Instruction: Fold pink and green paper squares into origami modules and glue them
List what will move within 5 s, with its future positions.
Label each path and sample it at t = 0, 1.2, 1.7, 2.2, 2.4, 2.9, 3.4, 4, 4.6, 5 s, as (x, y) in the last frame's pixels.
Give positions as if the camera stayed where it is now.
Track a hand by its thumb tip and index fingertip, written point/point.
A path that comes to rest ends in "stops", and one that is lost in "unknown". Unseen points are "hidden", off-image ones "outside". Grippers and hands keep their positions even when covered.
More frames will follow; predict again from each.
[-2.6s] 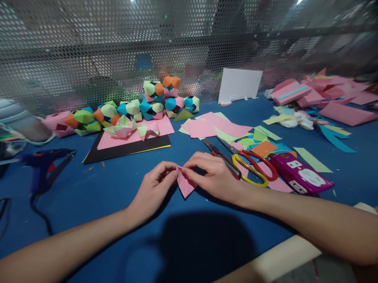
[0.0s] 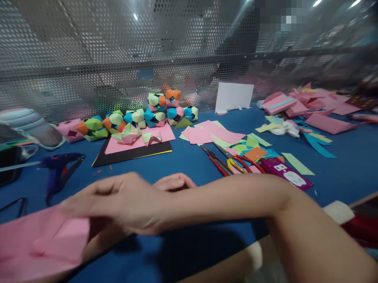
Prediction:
pink folded origami module: (44, 244) (151, 258) (151, 255) (171, 186) (180, 175) (181, 173) (178, 175) (179, 178) stops
right hand: (69, 203)/(51, 204) (141, 233)/(131, 237) (146, 228)/(140, 229) (171, 173)/(169, 179) (185, 164)/(181, 169) (185, 170)/(188, 177) (182, 172)/(185, 179) (183, 167)/(182, 176) stops

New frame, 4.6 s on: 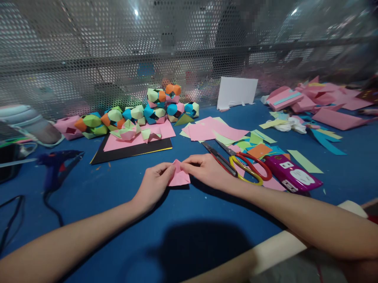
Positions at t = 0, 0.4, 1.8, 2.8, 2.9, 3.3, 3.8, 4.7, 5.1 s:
pink folded origami module: (179, 175) (180, 177) (179, 182) (179, 179) (176, 177) (180, 178) (182, 180) (182, 185) (183, 186)
left hand: (178, 166)/(182, 171) (179, 167)/(181, 174) (183, 169)/(180, 175) (180, 167)/(176, 175) (178, 165)/(175, 171) (177, 165)/(180, 164) (178, 167)/(180, 173) (181, 170)/(181, 178) (180, 173)/(180, 179)
right hand: (182, 165)/(179, 172) (183, 166)/(179, 172) (181, 168)/(178, 172) (178, 164)/(175, 163) (179, 168)/(179, 169) (184, 168)/(182, 172) (182, 165)/(177, 166) (183, 171)/(180, 175) (182, 172)/(179, 172)

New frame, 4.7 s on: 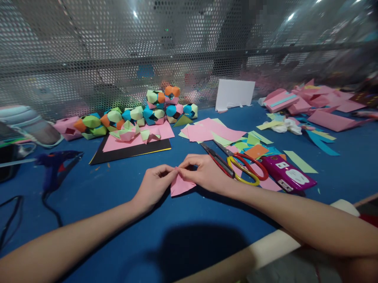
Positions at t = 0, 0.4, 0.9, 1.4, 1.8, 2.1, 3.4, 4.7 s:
pink folded origami module: (181, 185) (181, 186) (181, 187) (181, 188) (177, 179) (179, 181) (178, 171) (177, 175)
left hand: (180, 170)/(179, 178) (179, 173)/(178, 179) (180, 175)/(177, 181) (178, 174)/(176, 182) (177, 166)/(176, 171) (176, 166)/(178, 163) (172, 164)/(173, 168) (178, 169)/(173, 173)

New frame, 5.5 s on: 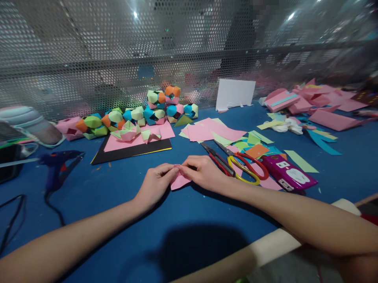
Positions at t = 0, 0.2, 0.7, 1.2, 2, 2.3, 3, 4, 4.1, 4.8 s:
pink folded origami module: (180, 180) (179, 181) (176, 178) (178, 171) (178, 169) (178, 175) (180, 178) (182, 183) stops
left hand: (179, 168)/(183, 176) (180, 168)/(183, 168) (175, 164)/(177, 167) (170, 162)/(170, 166) (177, 166)/(171, 167) (177, 163)/(182, 165) (180, 166)/(182, 173) (184, 169)/(183, 178) (182, 169)/(183, 177) (179, 170)/(179, 177)
right hand: (179, 167)/(183, 177) (180, 166)/(184, 177) (179, 168)/(182, 174) (181, 166)/(180, 166) (184, 162)/(189, 173) (181, 163)/(183, 174) (181, 166)/(186, 178) (182, 167)/(183, 173) (182, 167)/(182, 174) (178, 169)/(179, 170)

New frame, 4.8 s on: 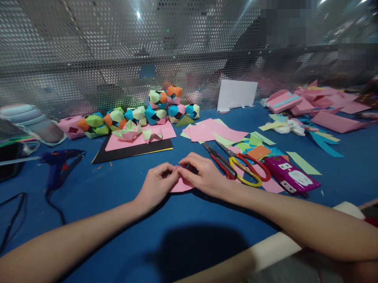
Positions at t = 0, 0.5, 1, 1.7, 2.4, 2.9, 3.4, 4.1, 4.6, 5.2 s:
pink folded origami module: (181, 184) (179, 181) (180, 180) (180, 174) (182, 177) (179, 170) (178, 179) (180, 183) (180, 182) (175, 183)
left hand: (180, 170)/(180, 177) (178, 169)/(177, 176) (178, 168)/(174, 174) (175, 167)/(173, 171) (179, 170)/(173, 174) (176, 167)/(173, 168) (177, 166)/(181, 168) (180, 169)/(183, 174) (181, 168)/(184, 171) (174, 166)/(177, 170)
right hand: (180, 170)/(180, 170) (180, 169)/(180, 173) (180, 169)/(179, 172) (183, 171)/(191, 174) (184, 163)/(184, 170) (184, 166)/(189, 175) (183, 171)/(189, 180) (182, 169)/(184, 177) (182, 170)/(186, 177) (179, 174)/(184, 179)

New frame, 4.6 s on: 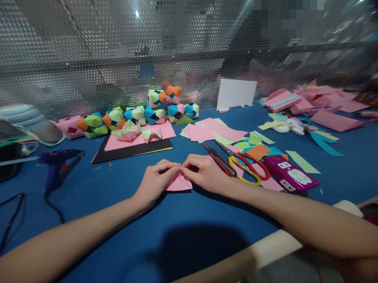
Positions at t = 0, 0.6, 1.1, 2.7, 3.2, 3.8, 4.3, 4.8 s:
pink folded origami module: (179, 182) (174, 182) (168, 169) (134, 155) stops
light green paper square: hidden hidden hidden (191, 132) (191, 145) (169, 171) (170, 175) (185, 187)
bunch of pink and green paper squares: (201, 130) (201, 130) (201, 130) (204, 125) (201, 132) (210, 105) (220, 132) (220, 132)
left hand: (180, 167)/(184, 170) (173, 166)/(177, 170) (167, 156)/(168, 156) (176, 154)/(176, 152) (174, 136)/(177, 137) (165, 159)/(163, 147) (160, 157)/(161, 160) (172, 177)/(176, 179)
right hand: (181, 169)/(185, 177) (179, 173)/(183, 179) (182, 167)/(181, 168) (211, 129)/(207, 133) (207, 143)/(209, 144) (223, 114)/(215, 112) (187, 156)/(189, 160) (192, 171)/(195, 174)

